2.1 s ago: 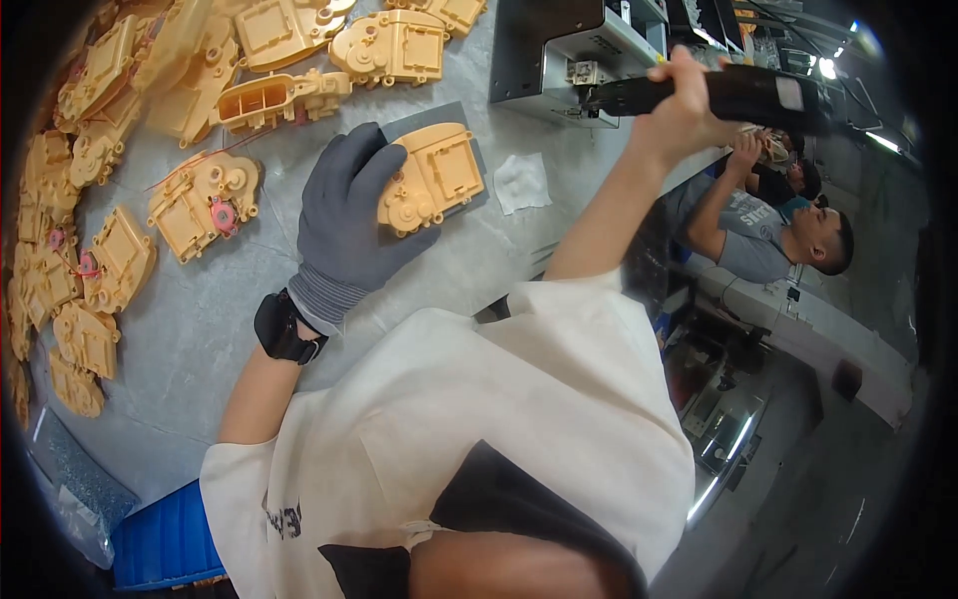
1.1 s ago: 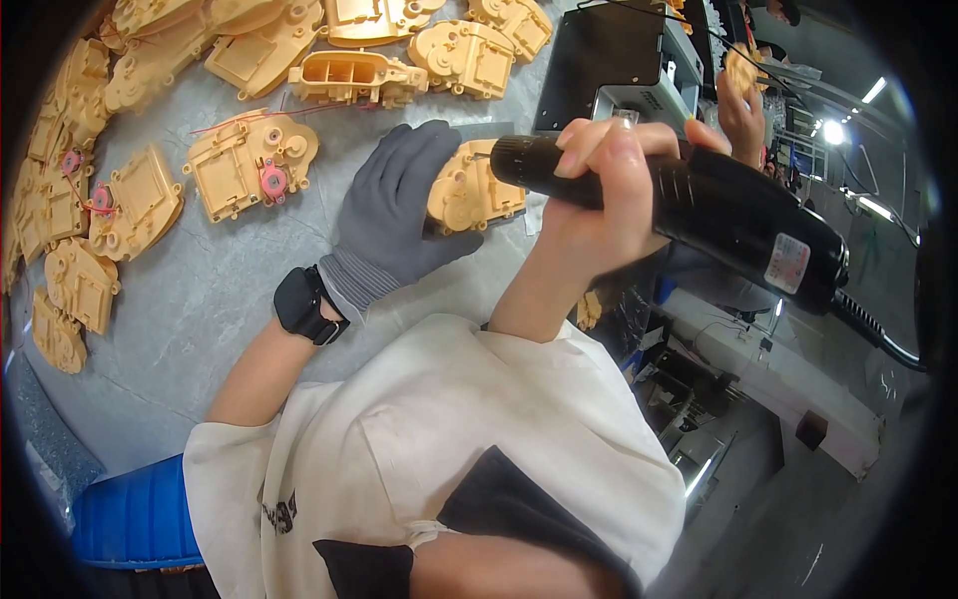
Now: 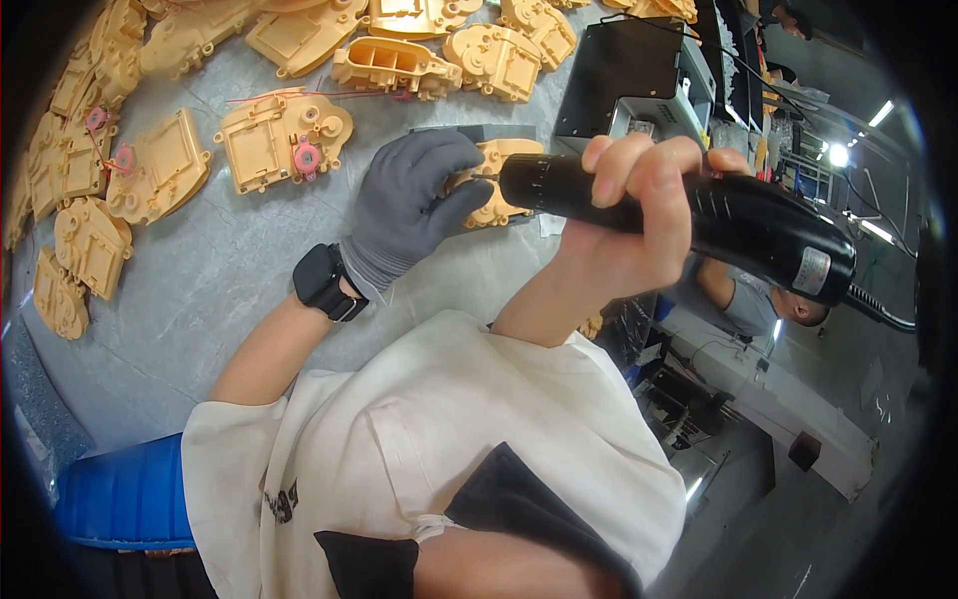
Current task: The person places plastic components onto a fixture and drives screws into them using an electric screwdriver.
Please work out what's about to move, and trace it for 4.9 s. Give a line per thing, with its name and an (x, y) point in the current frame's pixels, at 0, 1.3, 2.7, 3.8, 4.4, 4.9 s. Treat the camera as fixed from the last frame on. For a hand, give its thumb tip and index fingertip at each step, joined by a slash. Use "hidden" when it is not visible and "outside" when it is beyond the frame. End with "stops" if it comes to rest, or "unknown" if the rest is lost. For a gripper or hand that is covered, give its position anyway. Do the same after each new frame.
black electric screwdriver: (681, 214) hidden (678, 227) (681, 172) (677, 184) (672, 237)
left hand: (483, 192)/(474, 159) (478, 193)/(467, 172) (472, 196)/(455, 182) (474, 193)/(479, 138) (466, 200)/(470, 176) (463, 200)/(459, 180)

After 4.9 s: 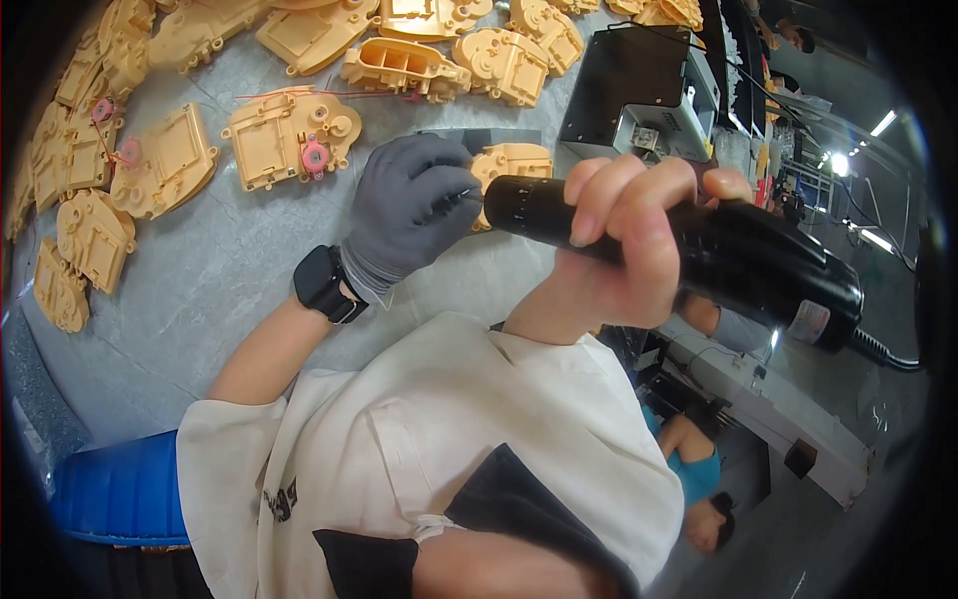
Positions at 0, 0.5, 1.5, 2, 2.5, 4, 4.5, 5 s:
black electric screwdriver: (677, 247) (690, 243) (691, 231) (692, 173) (664, 168) (697, 301) (650, 271) (643, 279)
yellow plastic gearbox housing: (292, 136) (292, 136) (292, 136) (292, 136) (292, 136) (311, 130) (446, 138) (413, 147)
left hand: (469, 203)/(466, 184) (484, 210)/(485, 171) (492, 214)/(480, 146) (500, 218)/(481, 131) (493, 220)/(478, 131) (307, 153)/(311, 79) (442, 157)/(411, 105) (375, 148)/(357, 117)
right hand: (652, 209)/(740, 161) (694, 219)/(758, 168) (684, 191)/(746, 147) (630, 112)/(694, 99) (596, 115)/(673, 95) (737, 345)/(751, 276) (635, 287)/(670, 236) (644, 305)/(683, 264)

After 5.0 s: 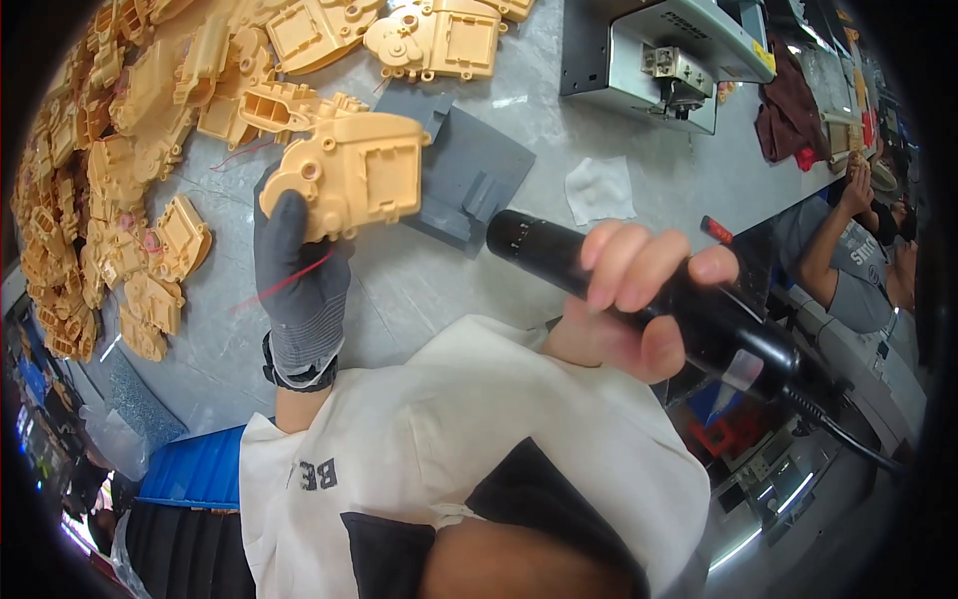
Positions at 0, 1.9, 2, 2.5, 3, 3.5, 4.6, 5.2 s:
black electric screwdriver: (647, 295) (729, 336) (726, 332) (694, 312) (686, 296) (659, 283) (554, 438) (520, 365)
yellow plastic gearbox housing: (347, 175) (485, 170) (487, 170) (494, 174) (495, 174) (499, 177) (498, 170) (506, 170)
gray plastic fixture: (454, 169) (476, 168) (477, 167) (476, 168) (485, 170) stops
left hand: (292, 201)/(300, 161) (471, 224)/(458, 155) (470, 223)/(458, 154) (473, 226)/(466, 160) (472, 228)/(467, 159) (472, 231)/(467, 162) (473, 228)/(459, 145) (477, 228)/(461, 149)
right hand: (646, 338)/(721, 264) (686, 335)/(817, 284) (677, 322)/(810, 265) (652, 293)/(783, 231) (640, 263)/(778, 192) (599, 260)/(715, 218) (532, 441)/(635, 410) (472, 335)/(541, 279)

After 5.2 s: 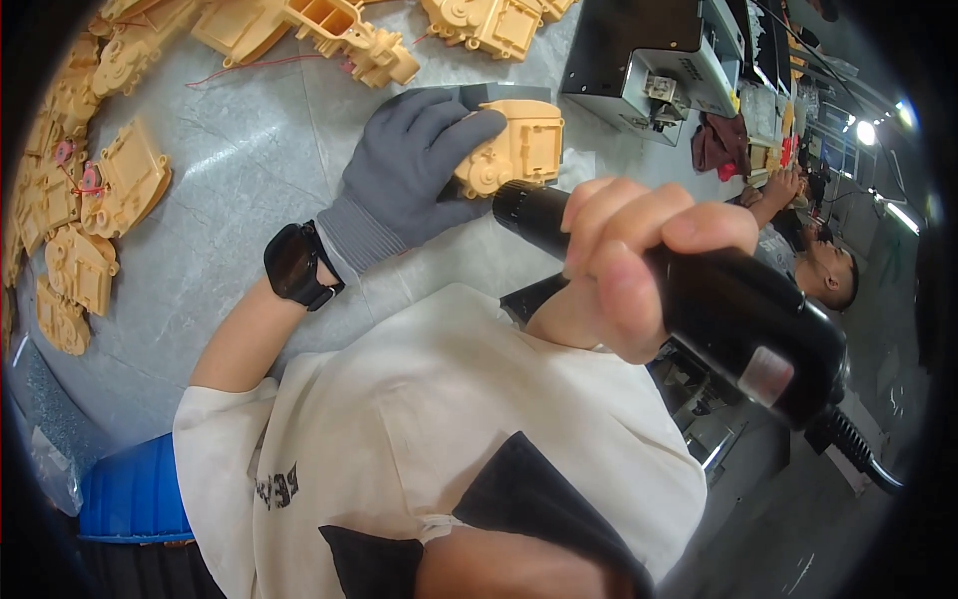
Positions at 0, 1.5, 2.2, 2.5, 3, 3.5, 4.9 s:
black electric screwdriver: (674, 285) (755, 196) (722, 147) (717, 189) (715, 261) (705, 258) (680, 227)
yellow plastic gearbox housing: (506, 147) (497, 149) (505, 152) (484, 133) (277, 224) (92, 384) (92, 384)
yellow plastic gearbox housing: (352, 36) (352, 36) (352, 36) (352, 36) (352, 36) (352, 36) (536, 138)
left hand: (477, 196)/(499, 118) (480, 195)/(474, 125) (491, 212)/(485, 118) (501, 148)/(456, 69) unknown
right hand: (609, 270)/(702, 226) (721, 157)/(797, 102) (666, 90)/(725, 54) (744, 184)/(763, 159) (746, 263)/(761, 240) (725, 250)/(745, 226) (692, 211)/(709, 195)

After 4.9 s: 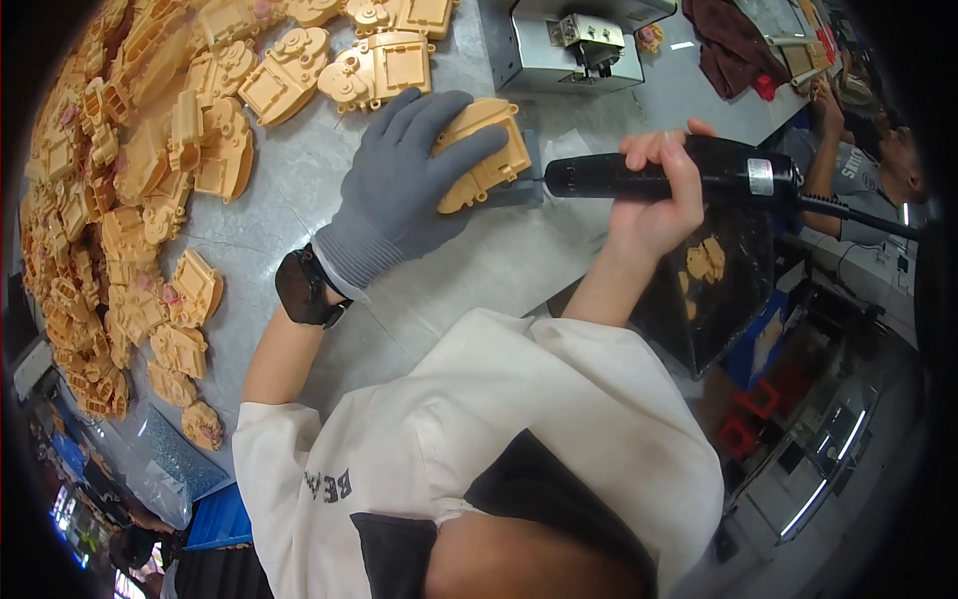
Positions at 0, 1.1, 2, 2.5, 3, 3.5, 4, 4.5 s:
black electric screwdriver: (671, 174) (681, 229) (545, 183) (767, 42) (517, 294) (442, 256) (533, 224) (718, 32)
yellow plastic gearbox housing: (479, 153) (450, 172) (441, 173) (448, 177) (446, 175) (446, 176) (441, 177) (449, 177)
left hand: (466, 199)/(493, 127) (441, 226)/(404, 155) (439, 221)/(405, 156) (440, 226)/(414, 158) (439, 224)/(410, 156) (442, 224)/(410, 154) (439, 223)/(405, 157) (442, 228)/(414, 157)
right hand: (671, 148)/(692, 120) (650, 221)/(692, 98) (525, 164)/(528, 79) outside (507, 312)/(571, 217) (416, 236)/(414, 146) (524, 231)/(567, 121) outside

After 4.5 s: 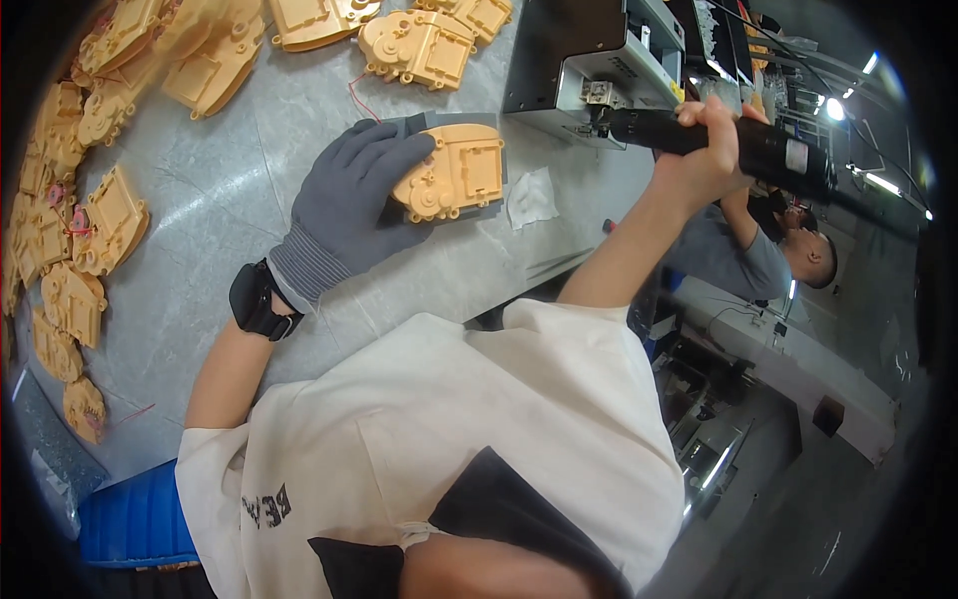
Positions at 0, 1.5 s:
black electric screwdriver: (718, 142) (625, 140)
left hand: (420, 219)/(430, 141) (434, 213)/(427, 120)
right hand: (707, 101)/(740, 100) (561, 91)/(628, 57)

